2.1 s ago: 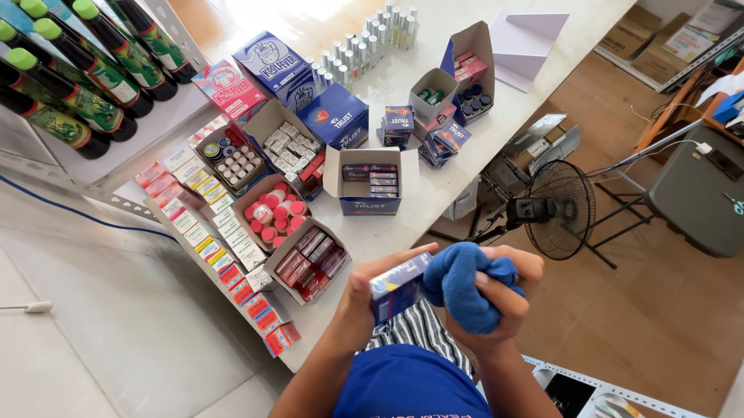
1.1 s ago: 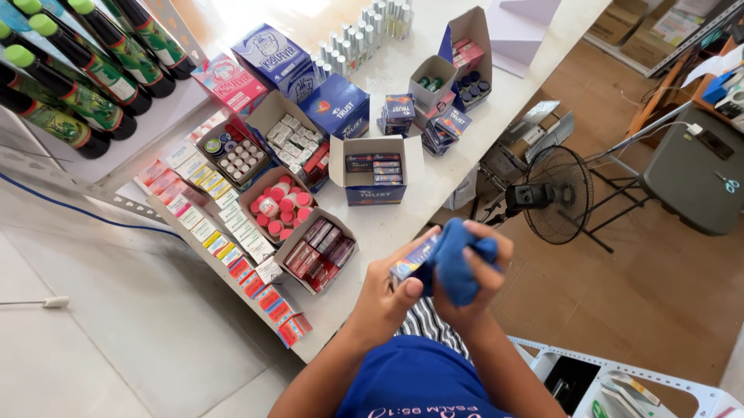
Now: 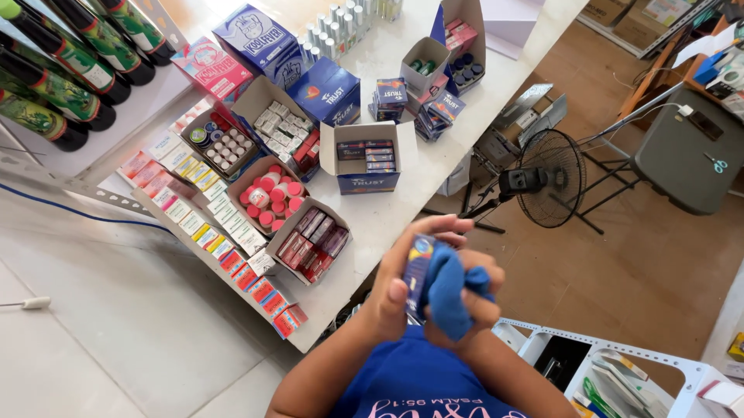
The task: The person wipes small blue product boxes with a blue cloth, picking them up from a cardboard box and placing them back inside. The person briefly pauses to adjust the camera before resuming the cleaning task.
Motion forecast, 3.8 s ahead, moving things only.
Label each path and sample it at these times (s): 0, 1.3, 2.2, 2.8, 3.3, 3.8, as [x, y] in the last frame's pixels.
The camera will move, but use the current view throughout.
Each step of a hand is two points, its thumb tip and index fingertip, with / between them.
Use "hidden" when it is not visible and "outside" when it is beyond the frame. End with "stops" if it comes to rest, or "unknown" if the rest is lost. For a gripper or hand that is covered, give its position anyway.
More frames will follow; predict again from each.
blue cloth: [451, 290] [418, 226] [413, 163] [415, 158] [464, 145] [463, 154]
small blue Trust box: [417, 276] [383, 221] hidden hidden hidden hidden
left hand: [399, 290]/[452, 219] [358, 203]/[386, 189] [350, 148]/[359, 137] [348, 147]/[349, 144] [411, 120]/[406, 117] [398, 131]/[390, 131]
right hand: [424, 301]/[463, 295] [400, 238]/[433, 224] [405, 168]/[418, 154] [410, 165]/[419, 149] [457, 142]/[469, 135] [457, 150]/[469, 144]

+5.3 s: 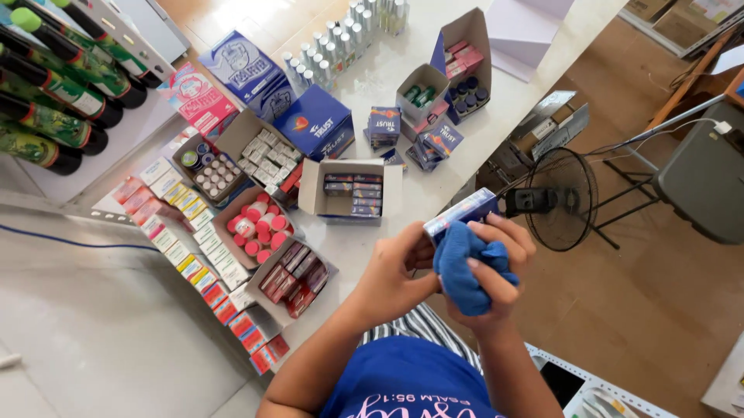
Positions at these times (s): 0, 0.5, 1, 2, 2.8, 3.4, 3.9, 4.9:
blue cloth: [467, 267] [470, 377] [404, 414] [429, 383] [433, 324] [430, 346] [430, 361] [405, 377]
small blue Trust box: [460, 217] [410, 310] [394, 371] [369, 347] [387, 360] [369, 360] [401, 330] [374, 374]
left hand: [449, 270]/[446, 243] [406, 328]/[406, 272] outside/[426, 332] [379, 356]/[383, 315] [361, 356]/[410, 309] [328, 350]/[391, 305] [377, 336]/[420, 311] [344, 381]/[431, 322]
right hand: [438, 268]/[476, 263] [426, 386]/[493, 370] [400, 381]/outside [395, 407]/[448, 381] [412, 330]/[446, 327] [412, 348]/[449, 349] [415, 358]/[445, 367] [393, 360]/[403, 362]

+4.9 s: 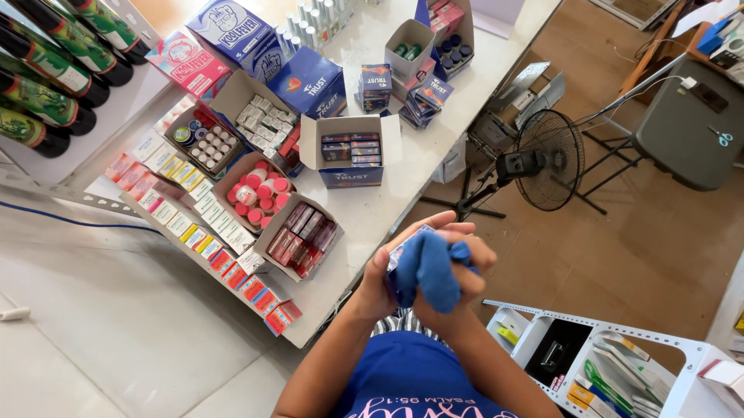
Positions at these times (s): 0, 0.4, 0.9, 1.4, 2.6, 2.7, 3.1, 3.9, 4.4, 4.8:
blue cloth: [429, 269] [430, 273] [462, 247] [466, 231] [446, 254] [428, 280] [469, 224] [380, 218] [404, 189] [395, 186]
small blue Trust box: [401, 262] [402, 264] [402, 267] [414, 249] [384, 246] [377, 232] [396, 245] [330, 181] [312, 128] [323, 138]
left hand: [377, 251]/[449, 213] [389, 250]/[453, 215] [369, 241]/[429, 221] [404, 252]/[430, 214] [363, 223]/[395, 196] [355, 208]/[383, 188] [376, 204]/[407, 206] [313, 164]/[328, 159] [305, 137]/[302, 112] [315, 149]/[320, 125]
right hand: [415, 260]/[427, 252] [416, 276]/[450, 268] [448, 250]/[478, 250] [446, 239]/[482, 229] [423, 265]/[463, 256] [409, 278]/[439, 277] [454, 234]/[485, 231] [373, 235]/[385, 205] [396, 196]/[416, 176] [388, 187]/[403, 172]

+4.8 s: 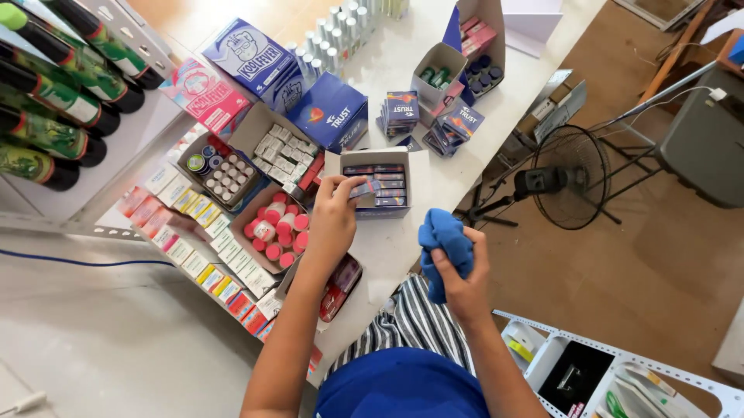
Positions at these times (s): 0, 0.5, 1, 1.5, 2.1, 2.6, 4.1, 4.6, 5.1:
blue cloth: [444, 250] [414, 231] [394, 203] [392, 201] [390, 202] [400, 196] [437, 172] [439, 175] [608, 197]
small blue Trust box: [363, 190] [385, 174] hidden hidden hidden hidden hidden hidden hidden
small blue Trust box: [408, 144] [408, 144] [408, 144] [408, 144] [408, 144] [408, 144] hidden [453, 91] [563, 167]
left hand: [352, 202]/[360, 177] [376, 185]/[379, 166] [364, 184]/[364, 184] [370, 171]/[367, 173] [365, 174]/[362, 178] [398, 156]/[389, 153] [411, 156]/[406, 134] [455, 123]/[435, 74] [563, 208]/[534, 141]
right hand: [436, 251]/[453, 233] [406, 232]/[418, 216] [388, 211]/[399, 190] [391, 219]/[392, 185] [390, 218]/[388, 187] [399, 213]/[402, 183] [425, 184]/[439, 164] [438, 173]/[450, 163] [577, 206]/[615, 185]

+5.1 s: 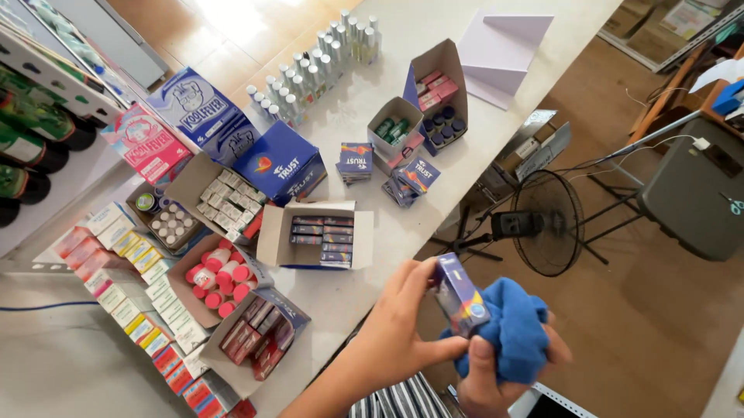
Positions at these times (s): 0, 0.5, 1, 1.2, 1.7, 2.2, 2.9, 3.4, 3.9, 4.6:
blue cloth: [509, 330] outside outside outside outside outside outside [473, 370] [393, 356] [417, 383]
small blue Trust box: [458, 295] [460, 412] outside outside outside [368, 390] [412, 352] outside [340, 305] [318, 403]
left hand: [459, 340]/[434, 259] outside/[457, 349] outside outside/[386, 399] outside outside/[372, 376] outside/[420, 356] outside/[379, 394] [325, 312]/[313, 260] outside/[346, 314]
right hand: [476, 336]/[518, 315] outside outside outside outside outside outside outside/[500, 366] [358, 366]/[395, 362] [372, 386]/[421, 376]

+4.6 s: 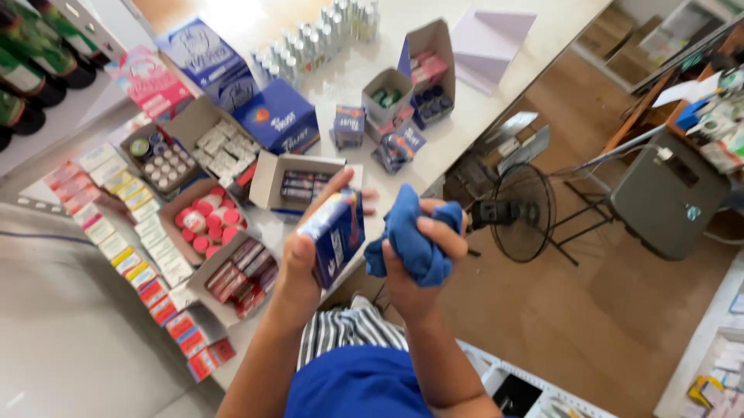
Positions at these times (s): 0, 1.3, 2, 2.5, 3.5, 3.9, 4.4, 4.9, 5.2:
blue cloth: [416, 237] [440, 285] [410, 267] [479, 281] [425, 233] [390, 212] [377, 212] [375, 195] [379, 191]
small blue Trust box: [335, 236] [399, 279] [361, 240] [364, 243] [367, 246] [298, 187] hidden hidden hidden
left hand: [306, 243]/[359, 183] [377, 258]/[429, 191] [372, 242]/[364, 182] [426, 267]/[440, 211] [363, 239]/[355, 231] [301, 194]/[291, 175] [306, 194]/[308, 196] [309, 199]/[308, 203] [343, 162]/[334, 161]
right hand: [377, 244]/[420, 227] [414, 308]/[449, 277] [389, 303]/[420, 250] [433, 286]/[498, 267] [414, 229]/[428, 222] [385, 204]/[397, 193] [371, 203]/[380, 197] [361, 202]/[370, 185] [365, 199]/[376, 182]

